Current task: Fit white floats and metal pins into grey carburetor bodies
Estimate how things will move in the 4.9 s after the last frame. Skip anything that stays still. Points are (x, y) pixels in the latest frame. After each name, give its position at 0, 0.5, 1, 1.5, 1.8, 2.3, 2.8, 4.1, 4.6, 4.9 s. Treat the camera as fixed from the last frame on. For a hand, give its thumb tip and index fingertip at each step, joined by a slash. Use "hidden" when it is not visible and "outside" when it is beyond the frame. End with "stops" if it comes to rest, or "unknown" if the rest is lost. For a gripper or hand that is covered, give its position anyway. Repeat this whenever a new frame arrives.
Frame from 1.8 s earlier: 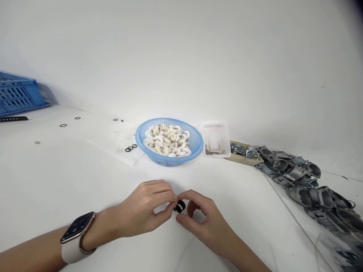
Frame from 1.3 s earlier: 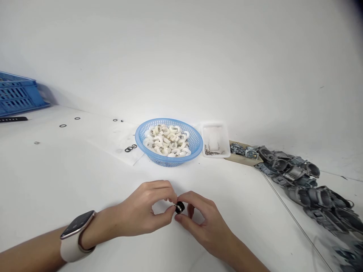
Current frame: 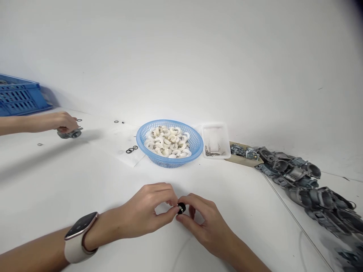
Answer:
grey carburetor body: (69, 134) (69, 134) (69, 134) (84, 138) (83, 137) (99, 130) (212, 220) (196, 195) (192, 201) (190, 201)
left hand: (176, 206)/(175, 211) (177, 204)/(179, 203) (120, 149)/(115, 152) (90, 140)/(85, 130) (87, 134)/(83, 129) (95, 120)/(104, 126) (188, 176)/(192, 181) (183, 210)/(185, 195) (189, 226)/(195, 187) (196, 218)/(195, 185)
right hand: (178, 216)/(176, 210) (181, 214)/(179, 212) (184, 209)/(179, 201) (183, 211)/(178, 209) (183, 212)/(177, 211) (187, 210)/(179, 206) (202, 194)/(201, 188) (195, 198)/(196, 179) (212, 185)/(219, 188) (192, 143)/(196, 148)

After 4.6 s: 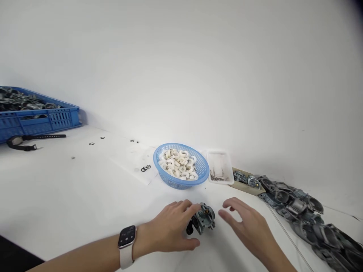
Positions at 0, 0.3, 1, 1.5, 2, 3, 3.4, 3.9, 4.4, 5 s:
grey carburetor body: (204, 218) (203, 218) (196, 220) (194, 220) (198, 222) (200, 223) (199, 222) (196, 219) stops
white float: hidden hidden (184, 160) (198, 169) (213, 213) (200, 217) stops
left hand: (197, 248)/(202, 209) (204, 241)/(203, 207) (195, 234)/(197, 209) (192, 236)/(196, 212) (190, 234)/(195, 212) (199, 226)/(200, 213) stops
right hand: (218, 208)/(224, 212) (201, 168)/(203, 173) (181, 162)/(181, 158) (198, 172)/(192, 165) (215, 215)/(213, 205) (216, 206)/(214, 199) (214, 176)/(215, 174) (210, 176)/(211, 173) (213, 176)/(214, 173) (212, 173)/(213, 171)

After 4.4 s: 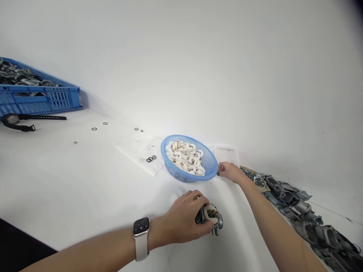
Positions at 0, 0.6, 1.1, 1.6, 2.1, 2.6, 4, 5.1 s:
small metal pin: hidden (219, 170) (221, 174) (218, 208) (218, 210) (217, 213) hidden hidden
left hand: (211, 224)/(209, 211) (211, 224)/(209, 211) (211, 222)/(210, 211) (210, 222)/(209, 211) (210, 222)/(210, 212) (211, 222)/(210, 213) (207, 207)/(207, 201) (203, 223)/(196, 222)
right hand: (219, 172)/(220, 169) (218, 169)/(219, 167) (224, 177)/(221, 176) (220, 206)/(217, 204) (221, 207)/(218, 207) (220, 218)/(214, 207) (215, 236)/(212, 201) unknown

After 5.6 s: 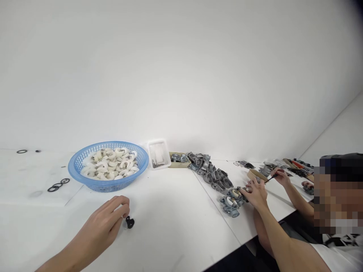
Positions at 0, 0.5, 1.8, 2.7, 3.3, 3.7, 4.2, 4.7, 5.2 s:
small black plastic part: (130, 222) (130, 222) (128, 219) (133, 215) (133, 213) (133, 214) (134, 213) (133, 211) (133, 208)
left hand: (117, 212)/(124, 218) (114, 214)/(123, 219) (124, 222)/(122, 223) (128, 219)/(127, 224) (127, 215)/(129, 219) (127, 217)/(128, 220) (127, 216)/(127, 220) (126, 215)/(127, 220) (125, 214)/(128, 218)

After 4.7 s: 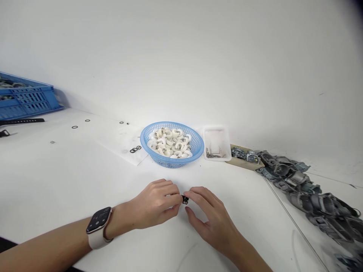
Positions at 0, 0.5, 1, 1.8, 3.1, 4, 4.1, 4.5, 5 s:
small black plastic part: (185, 199) (186, 197) (187, 199) (188, 203) (187, 209) (191, 205) stops
left hand: (178, 200)/(179, 205) (177, 198)/(181, 206) (178, 200)/(181, 208) (179, 205)/(182, 211) (181, 213)/(181, 220) (181, 208)/(186, 208) stops
right hand: (191, 206)/(183, 195) (194, 206)/(194, 208) (195, 207)/(192, 207) (194, 207)/(192, 210) (193, 214)/(192, 221) (196, 209)/(194, 216) (196, 208)/(194, 216) (196, 209)/(194, 216) (194, 212)/(193, 219)

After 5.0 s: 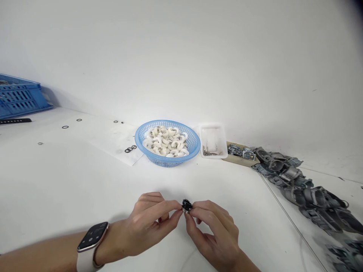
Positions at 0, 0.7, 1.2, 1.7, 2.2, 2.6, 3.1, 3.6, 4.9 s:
left hand: (178, 207)/(184, 207) (178, 210)/(183, 213) (177, 209)/(182, 214) (177, 211)/(181, 215) (176, 209)/(181, 215) (176, 209)/(181, 215) (175, 208)/(180, 214) (174, 211)/(180, 221) (176, 208)/(180, 211)
right hand: (191, 212)/(190, 219) (191, 212)/(188, 218) (189, 213)/(188, 220) (188, 216)/(187, 222) (189, 213)/(188, 222) (188, 213)/(187, 222) (187, 215)/(186, 222) (190, 211)/(185, 205) (188, 209)/(185, 204)

